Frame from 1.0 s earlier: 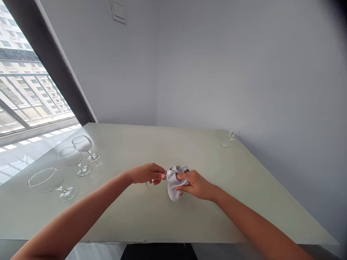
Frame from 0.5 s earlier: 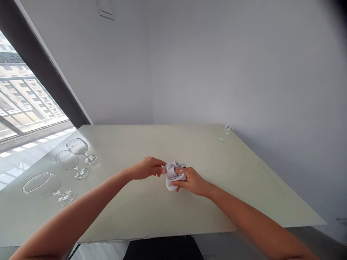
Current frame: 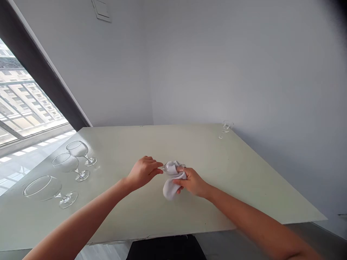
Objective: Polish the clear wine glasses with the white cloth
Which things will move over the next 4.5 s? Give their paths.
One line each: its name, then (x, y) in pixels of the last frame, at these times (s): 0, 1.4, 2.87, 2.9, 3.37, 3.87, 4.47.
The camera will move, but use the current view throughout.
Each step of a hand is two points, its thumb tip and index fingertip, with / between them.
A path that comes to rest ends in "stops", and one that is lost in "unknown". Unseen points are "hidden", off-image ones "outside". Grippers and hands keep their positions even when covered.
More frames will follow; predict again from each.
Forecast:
white cloth: (172, 181) (174, 149) (178, 161) (179, 159) (174, 158) (173, 171) (173, 186)
clear wine glass: (169, 168) (169, 152) (161, 147) (159, 147) (161, 142) (162, 142) (178, 140)
left hand: (161, 170)/(163, 168) (167, 159)/(164, 149) (166, 151)/(164, 146) (165, 150)/(163, 145) (167, 143)/(168, 144) (170, 144)/(161, 137) (182, 148)/(176, 140)
right hand: (174, 181)/(170, 177) (181, 149)/(176, 144) (176, 155)/(176, 160) (178, 154)/(177, 159) (174, 159)/(171, 157) (173, 161)/(174, 165) (175, 154)/(175, 155)

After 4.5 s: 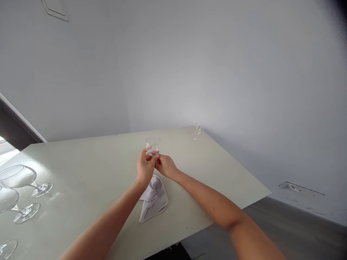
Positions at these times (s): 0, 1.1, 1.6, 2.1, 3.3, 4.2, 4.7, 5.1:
white cloth: (153, 198) (153, 198) (153, 198) (149, 198) (143, 150) (153, 173) (154, 174) (156, 175)
clear wine glass: (153, 148) (188, 132) stops
clear wine glass: (24, 178) (24, 178) (24, 178) (14, 188) (143, 159) (149, 162) (146, 160) (148, 168)
left hand: (159, 156)/(153, 148) (152, 176)/(156, 173) (135, 169)/(137, 164) (63, 176)/(42, 178) (149, 163)/(150, 167) (149, 168)/(150, 173) (142, 169)/(142, 168) (143, 172)/(144, 171)
right hand: (153, 163)/(154, 164) (187, 140)/(187, 139) (158, 168)/(157, 167) (144, 197)/(138, 196) (152, 161)/(147, 154) (157, 155)/(154, 162) unknown

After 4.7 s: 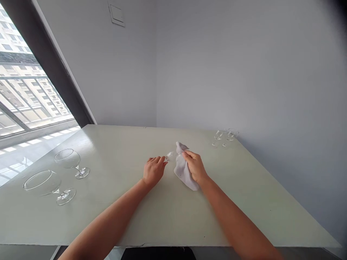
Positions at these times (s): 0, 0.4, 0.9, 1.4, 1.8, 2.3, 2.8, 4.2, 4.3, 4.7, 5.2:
white cloth: (177, 170) (178, 172) (174, 173) (175, 179) (175, 181) (174, 182) (172, 185) (168, 155) (169, 152) (171, 144) (159, 146)
clear wine glass: (172, 155) (173, 163) (171, 166) (173, 167) (176, 169) (170, 172) (171, 174) (166, 164) (168, 159) (168, 148) (168, 140)
left hand: (165, 162)/(165, 161) (166, 165)/(167, 164) (168, 171)/(165, 173) (168, 171)/(168, 169) (163, 171)/(172, 166) (162, 174)/(167, 168) (164, 176)/(167, 172) (162, 175)/(162, 179) (162, 174)/(164, 175) (165, 156)/(167, 155) (166, 154)/(168, 145)

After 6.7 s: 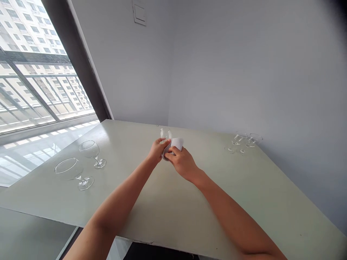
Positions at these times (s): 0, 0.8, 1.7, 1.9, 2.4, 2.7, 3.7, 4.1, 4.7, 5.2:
white cloth: (176, 144) (177, 151) (181, 186) (181, 186) (181, 186) (181, 186) (171, 187) (171, 184) (175, 180) (193, 171)
clear wine glass: (165, 139) (164, 135) (180, 144) (182, 146) (221, 140) stops
clear wine glass: (92, 152) (92, 152) (92, 152) (92, 152) (92, 152) (92, 152) (92, 152) (114, 150) (144, 147) (170, 145)
left hand: (170, 140)/(168, 140) (175, 139)/(163, 131) (186, 152)/(177, 142) (187, 155)/(180, 144) (186, 161)/(183, 150) (185, 161)/(183, 151) (142, 154)/(135, 148) unknown
right hand: (171, 158)/(165, 157) (180, 146)/(179, 145) (183, 155)/(183, 156) (183, 157)/(184, 159) (216, 145)/(215, 148) (217, 143)/(216, 145) (174, 205)/(169, 187) (174, 199)/(168, 187) (181, 178)/(180, 185) (205, 149)/(200, 156)

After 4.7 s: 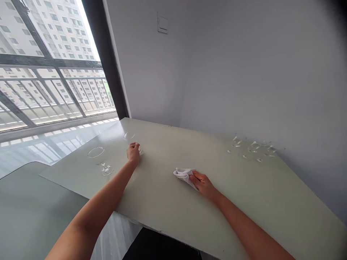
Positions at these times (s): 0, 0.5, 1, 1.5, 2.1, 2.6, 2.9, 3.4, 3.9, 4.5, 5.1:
white cloth: (185, 177) (205, 171) (188, 152) (188, 155) (191, 161) (193, 159) (196, 165) (195, 161) (196, 161) (194, 165) (196, 161)
clear wine glass: (159, 144) (183, 144) (184, 153) (185, 155) (188, 156) (190, 155) (191, 161) (190, 158) (191, 160) (189, 161) (191, 156)
right hand: (191, 176)/(190, 183) (218, 151)/(212, 157) (189, 160)/(189, 151) (195, 156)/(192, 153) (194, 158)/(189, 160) (196, 156)/(192, 157) (198, 167)/(195, 167) (195, 165)/(193, 163) (197, 168)/(195, 166) (195, 166)/(193, 165) (195, 162)/(194, 160)

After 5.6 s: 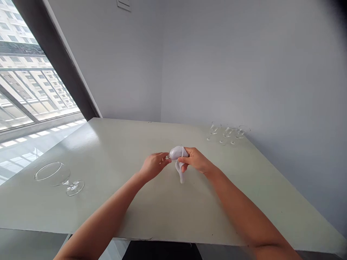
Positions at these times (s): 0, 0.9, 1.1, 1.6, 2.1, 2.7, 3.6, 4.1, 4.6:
white cloth: (179, 159) (194, 151) (189, 139) (178, 153) (173, 150) (184, 146) (176, 166) (174, 164) (175, 154)
clear wine glass: (174, 155) (179, 159) (176, 156) (181, 162) (172, 153) (165, 144) (173, 155) (172, 155) (171, 151)
left hand: (169, 160)/(170, 158) (171, 163)/(174, 172) (170, 163)/(170, 169) (176, 168)/(173, 163) (169, 160)/(169, 148) (157, 152)/(159, 141) (160, 157)/(170, 150) (160, 156)/(170, 150) (164, 156)/(168, 147)
right hand: (178, 158)/(176, 157) (204, 152)/(196, 152) (195, 150)/(190, 146) (182, 150)/(181, 158) (179, 155)/(171, 151) (190, 142)/(188, 147) (179, 172)/(172, 165) (176, 166)/(170, 158) (180, 151)/(180, 151)

